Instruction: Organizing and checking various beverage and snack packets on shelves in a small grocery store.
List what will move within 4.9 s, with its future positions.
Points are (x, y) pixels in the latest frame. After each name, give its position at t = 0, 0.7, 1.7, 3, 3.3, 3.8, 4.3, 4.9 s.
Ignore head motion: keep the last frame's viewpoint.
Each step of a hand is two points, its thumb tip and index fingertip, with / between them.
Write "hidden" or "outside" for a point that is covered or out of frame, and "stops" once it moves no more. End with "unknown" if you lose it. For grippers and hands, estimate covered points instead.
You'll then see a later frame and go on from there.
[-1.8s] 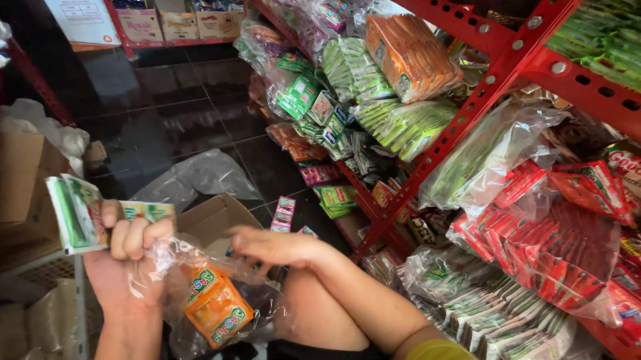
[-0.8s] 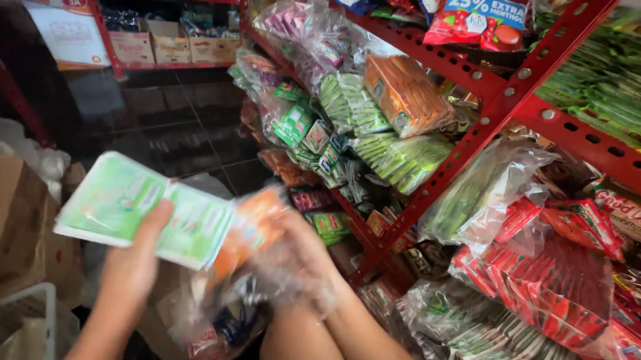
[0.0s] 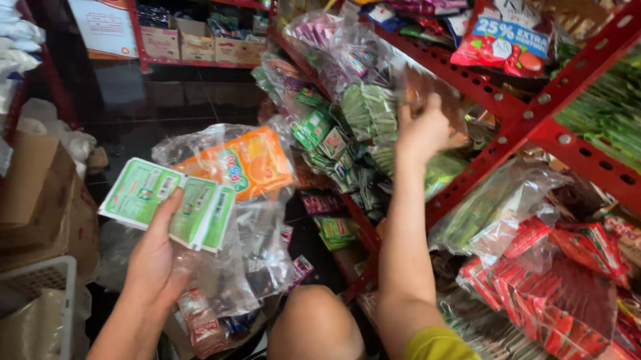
stack of green sachets: (168, 203) (167, 198) (134, 198) (91, 178) (97, 178) (142, 191) (91, 203) (128, 193)
clear bag with a few orange sachets: (240, 168) (216, 162) (187, 148) (143, 150) (149, 160) (196, 195) (224, 209) (242, 274)
thick wrapped pack of orange sachets: (436, 100) (416, 86) stops
small clear bag of pink sachets: (316, 35) (303, 24) (311, 79) (239, 228) (242, 259) (222, 327) stops
left hand: (175, 196)/(189, 189) (162, 188)/(176, 183) (132, 182)/(145, 176) (85, 177)/(98, 166) (91, 174)/(108, 167) (142, 191)/(148, 179) (112, 206)/(114, 195) (140, 200)/(135, 186)
right hand: (407, 107)/(424, 104) (328, 50)/(354, 23) (319, 48)/(333, 48) (224, 187)/(227, 185) (221, 225)/(227, 214) (222, 171)/(208, 169) (233, 197)/(236, 188) (208, 249)/(215, 238)

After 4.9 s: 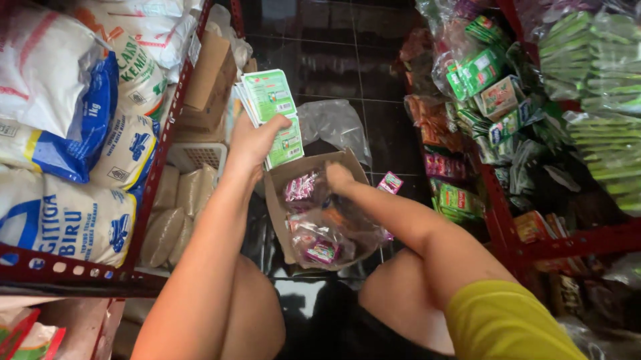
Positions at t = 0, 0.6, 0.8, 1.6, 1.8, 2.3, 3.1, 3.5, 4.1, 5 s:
stack of green sachets: (270, 112) (273, 141) (265, 140) (295, 226) stops
clear bag with a few orange sachets: (343, 215) (336, 242) stops
large clear bag of pink sachets: (301, 188) (319, 180) (360, 147) (384, 162) (392, 178) (361, 160) (322, 143) (329, 137) (321, 135) (323, 146)
folded strip of pink sachets: (402, 238) (402, 238) (402, 238) (402, 238) (402, 238) (402, 238) (402, 238) (386, 237) (382, 234) (382, 247)
left hand: (285, 122)/(283, 106) (286, 147)/(277, 133) (283, 147)/(270, 139) (342, 166)/(358, 150) (333, 161)/(352, 147) (302, 138)/(349, 133) (282, 148)/(326, 115) (290, 142)/(310, 119) (286, 134)/(306, 115) (280, 137)/(312, 124)
right hand: (318, 182)/(325, 174) (343, 161)/(339, 155) (381, 121)/(390, 111) (515, 146)/(529, 110) (465, 164)/(471, 154) (481, 200)/(502, 149) (452, 155)/(453, 162) (384, 234)/(396, 214) (390, 234)/(401, 220) (376, 255)/(380, 243)

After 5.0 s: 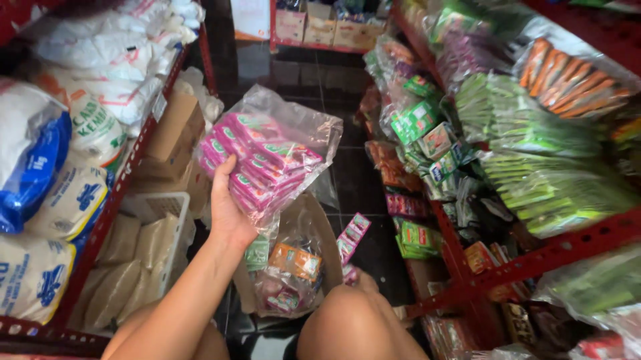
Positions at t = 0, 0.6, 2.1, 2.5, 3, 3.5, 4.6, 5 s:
large clear bag of pink sachets: (262, 160) (242, 155) (354, 327) (326, 314) (327, 318) (321, 316) (321, 307) (331, 310)
folded strip of pink sachets: (350, 274) (319, 218) outside outside outside outside outside outside
left hand: (230, 155)/(260, 147) (217, 152)/(243, 142) outside/(368, 325) (401, 331)/(385, 317) (402, 330)/(385, 321) (406, 309)/(398, 301) (405, 312)/(407, 298) (403, 308)/(406, 296)
right hand: (343, 283)/(348, 270) (345, 181)/(375, 140) outside/(452, 338) outside outside/(418, 356) (429, 323)/(432, 311) (404, 356)/(424, 327) outside/(418, 326)

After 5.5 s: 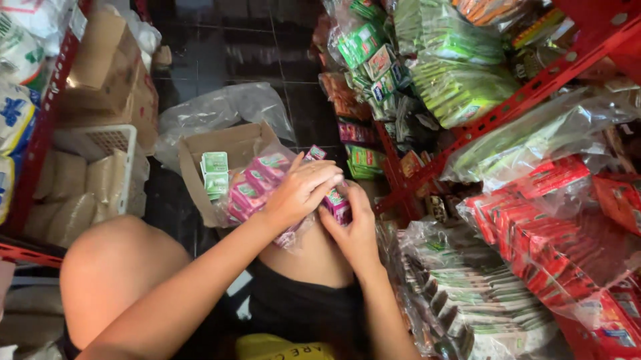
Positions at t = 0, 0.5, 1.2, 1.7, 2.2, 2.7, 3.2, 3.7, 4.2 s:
large clear bag of pink sachets: (262, 188) (287, 192) (301, 176) (301, 173) (312, 172) (328, 154) (252, 30) (196, 54) (218, 24)
folded strip of pink sachets: (337, 203) (356, 205) (351, 206) (346, 203) hidden hidden hidden hidden hidden
left hand: (335, 184)/(339, 177) (352, 190)/(343, 162) (351, 190)/(354, 186) (349, 189)/(354, 184) (358, 193)/(363, 187) (341, 151)/(344, 146) (220, 78)/(258, 64) (195, 81)/(193, 58) (217, 45)/(219, 27)
right hand: (324, 209)/(341, 187) (344, 208)/(358, 191) (335, 216)/(356, 190) (334, 208)/(356, 187) (352, 201)/(358, 187) (360, 155)/(357, 140) outside (255, 6)/(239, 4) (270, 47)/outside

